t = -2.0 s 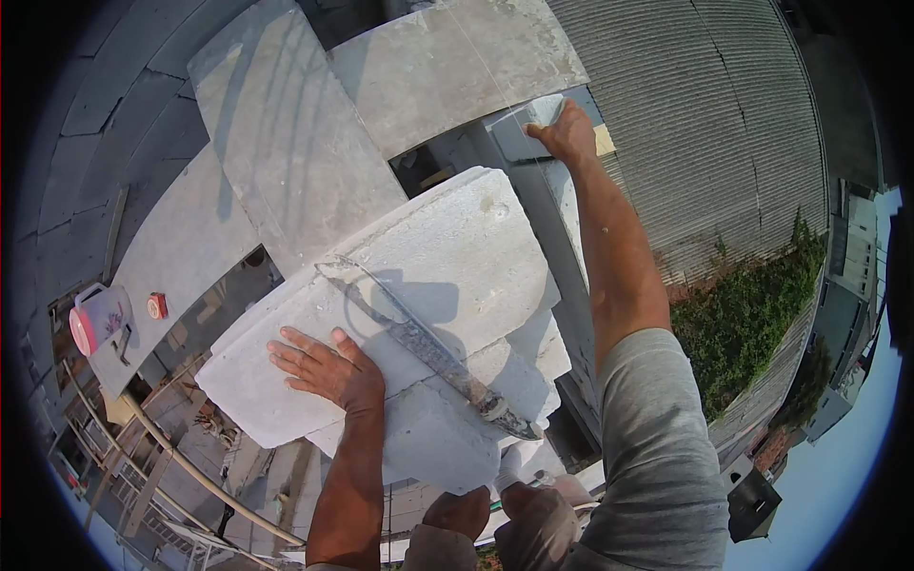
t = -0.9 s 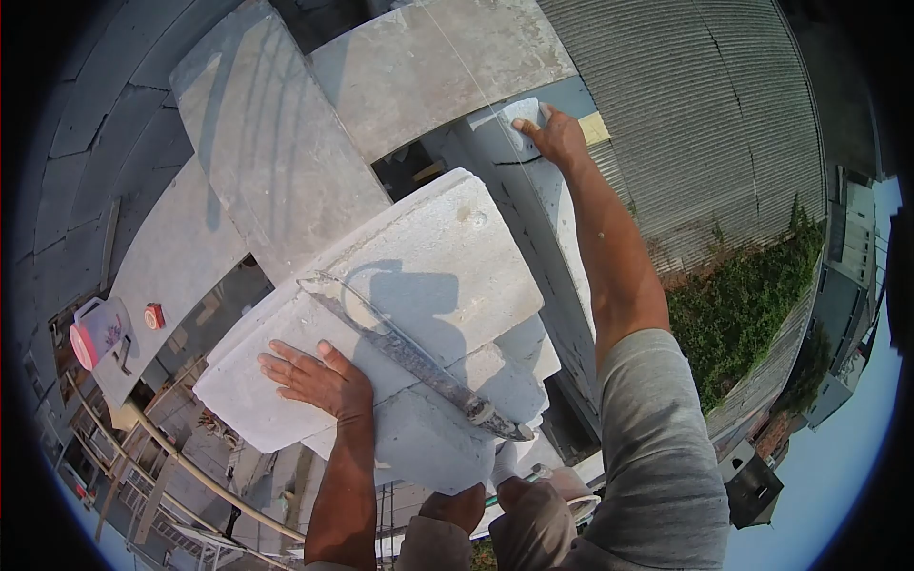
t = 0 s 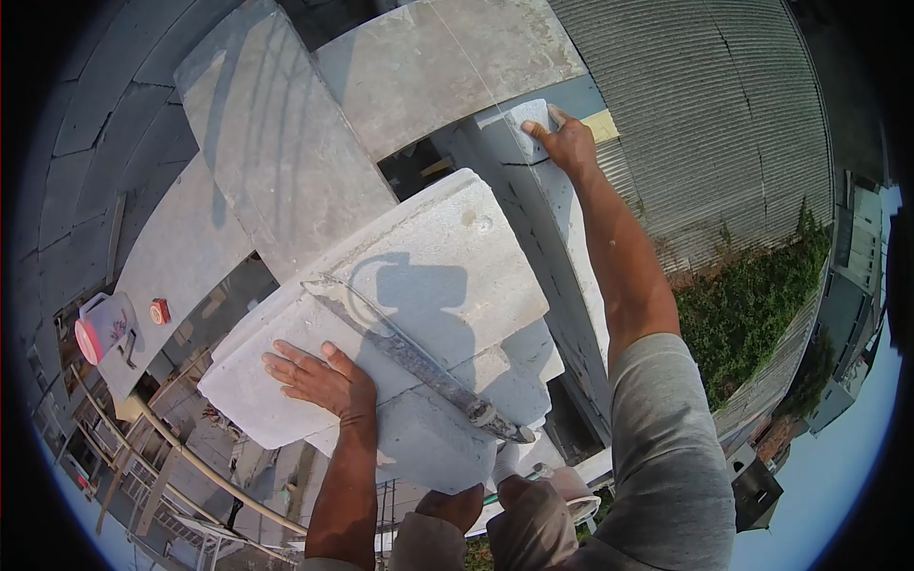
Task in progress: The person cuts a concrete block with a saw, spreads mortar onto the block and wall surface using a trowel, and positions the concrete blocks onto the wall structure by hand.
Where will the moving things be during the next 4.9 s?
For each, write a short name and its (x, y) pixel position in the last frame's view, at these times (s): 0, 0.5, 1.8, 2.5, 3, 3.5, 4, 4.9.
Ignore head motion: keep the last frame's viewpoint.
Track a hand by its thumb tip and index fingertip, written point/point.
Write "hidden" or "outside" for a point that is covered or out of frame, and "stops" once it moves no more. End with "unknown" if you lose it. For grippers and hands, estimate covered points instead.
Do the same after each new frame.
right hand: (520, 124)/(551, 109) (521, 126)/(551, 109) (520, 129)/(551, 109) (535, 137)/(555, 115) (534, 135)/(553, 113) (525, 159)/(532, 128) (526, 175)/(526, 144) (570, 287)/(587, 263)

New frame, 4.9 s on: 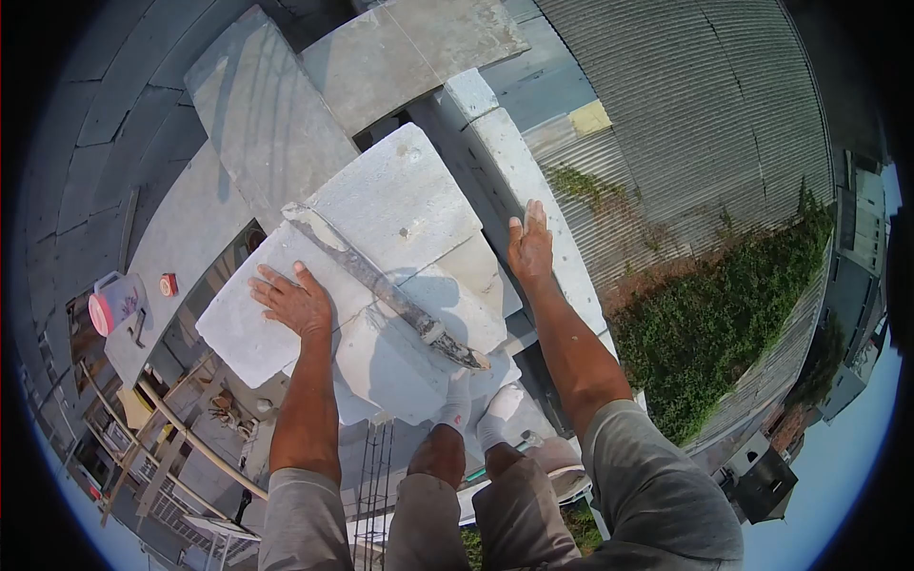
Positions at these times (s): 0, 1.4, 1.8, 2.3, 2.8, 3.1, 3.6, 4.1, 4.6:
left hand: (297, 265)/(260, 267) (495, 556)/(461, 533) (492, 554)/(460, 525) (613, 541)/(598, 510) (580, 550)/(565, 523) outside/(547, 561) outside/(511, 563) outside (537, 538)/(520, 531)
right hand: (513, 219)/(532, 200) (642, 530)/(638, 519) (591, 558)/(584, 544) (570, 560)/(558, 556) outside/(574, 561) outside outside outside (548, 529)/(538, 528)

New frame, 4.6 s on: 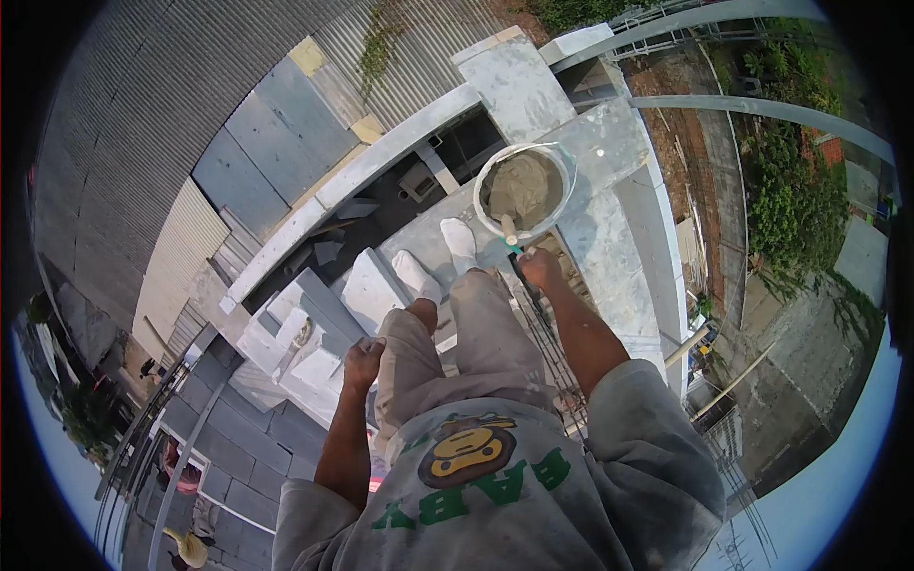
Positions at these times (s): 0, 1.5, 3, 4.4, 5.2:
white mortar bucket: (521, 191) (584, 171) (601, 170) stops
green-handled hand tool: (514, 248) (514, 248) (525, 240) (600, 242) (597, 226)
left hand: (381, 343)/(378, 351) (408, 180)/(406, 177) (357, 253)/(360, 257) (445, 123)/(438, 118) (481, 115)/(474, 112)
right hand: (518, 257)/(530, 260) (623, 178)/(628, 191) (524, 250)/(525, 258) (611, 235)/(616, 239) (596, 67)/(594, 60)

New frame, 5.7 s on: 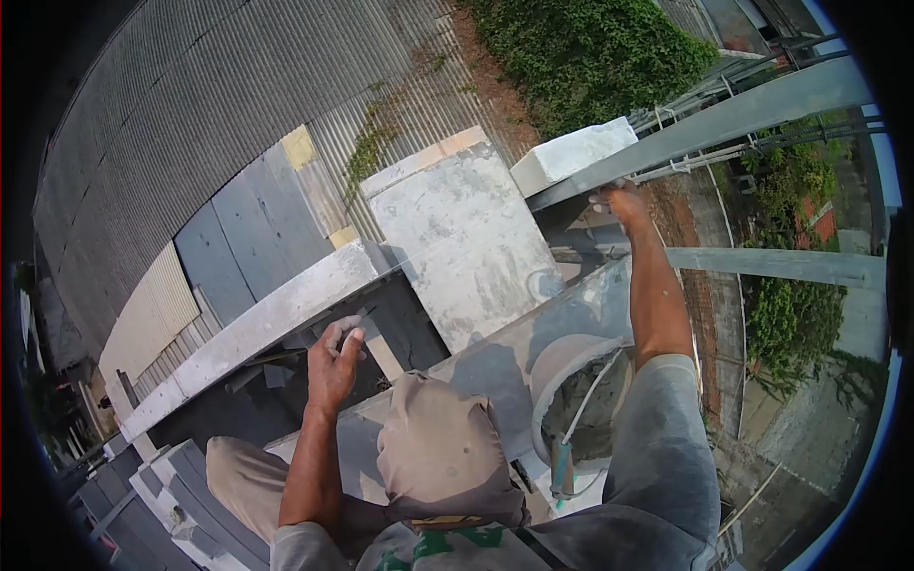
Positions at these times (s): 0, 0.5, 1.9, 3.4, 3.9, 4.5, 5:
left hand: (359, 331)/(357, 322) (416, 294)/(413, 284) (356, 351)/(351, 338) outside unknown
right hand: (595, 192)/(593, 181) (594, 188)/(592, 180) (604, 192)/(606, 188) outside unknown

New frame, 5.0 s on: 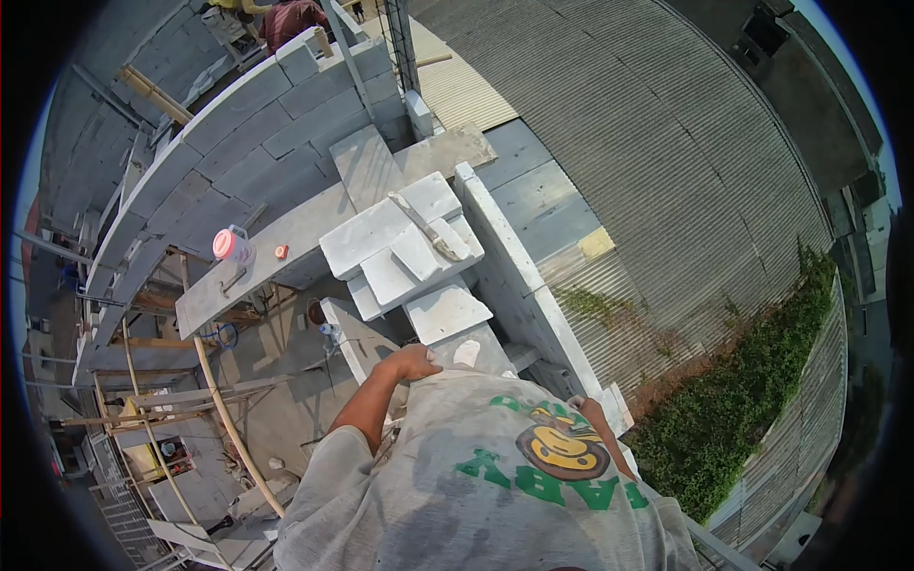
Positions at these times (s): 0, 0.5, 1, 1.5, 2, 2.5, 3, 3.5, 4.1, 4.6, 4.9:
left hand: (441, 372)/(427, 371) (449, 377)/(435, 377) (439, 380)/(418, 388) (438, 370)/(416, 381) (439, 363)/(419, 373) (437, 356)/(426, 359) (506, 341)/(491, 337) (496, 388)/(493, 377) (497, 376)/(491, 377) (546, 401)/(542, 396) (576, 408)/(573, 404)
right hand: (564, 407)/(568, 407) (734, 445)/(671, 431) (793, 483)/(747, 501) (773, 499)/(755, 476) (772, 514)/(752, 488) (545, 371)/(545, 366) (524, 437)/(523, 435) (519, 449)/(521, 444) (521, 459)/(518, 459) (540, 503)/(538, 504) (535, 483)/(536, 484)

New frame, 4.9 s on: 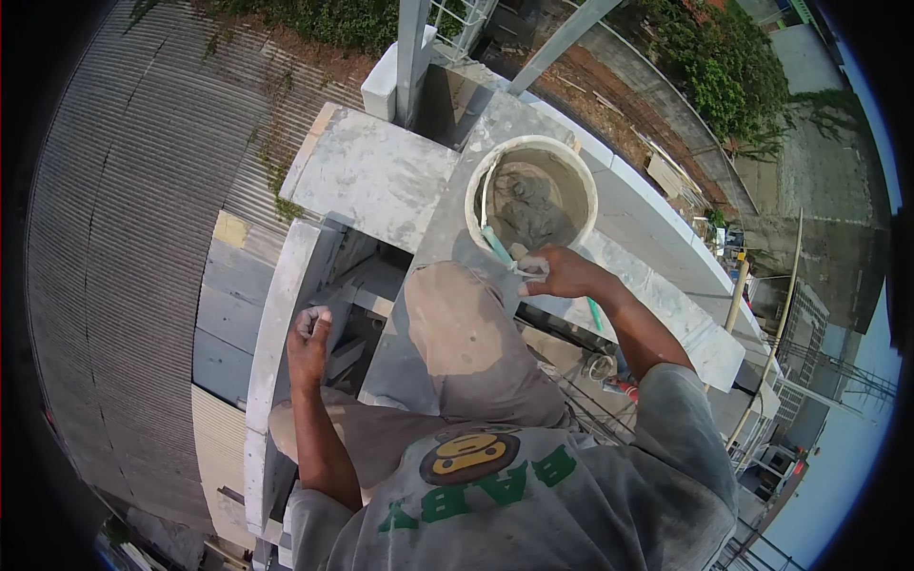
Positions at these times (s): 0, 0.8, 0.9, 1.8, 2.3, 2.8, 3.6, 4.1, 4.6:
wooden-handled trowel: (521, 254) (535, 241) (556, 238) (537, 238) (547, 255) (542, 221) (363, 101) (374, 75) (379, 76)
left hand: (326, 314)/(327, 315) (324, 317)/(325, 318) (326, 318)/(327, 319) (345, 300)/(343, 299) (343, 297)/(341, 295) (346, 296)/(344, 293) (288, 379)/(279, 377) (309, 379)/(297, 373) (316, 381)/(301, 374)
right hand: (525, 288)/(524, 262) (528, 258)/(541, 248) (562, 257)/(568, 244) (540, 256)/(546, 241) (538, 265)/(542, 266) (532, 251)/(536, 250) (351, 123)/(358, 128) (361, 78)/(363, 87) (369, 77)/(367, 86)

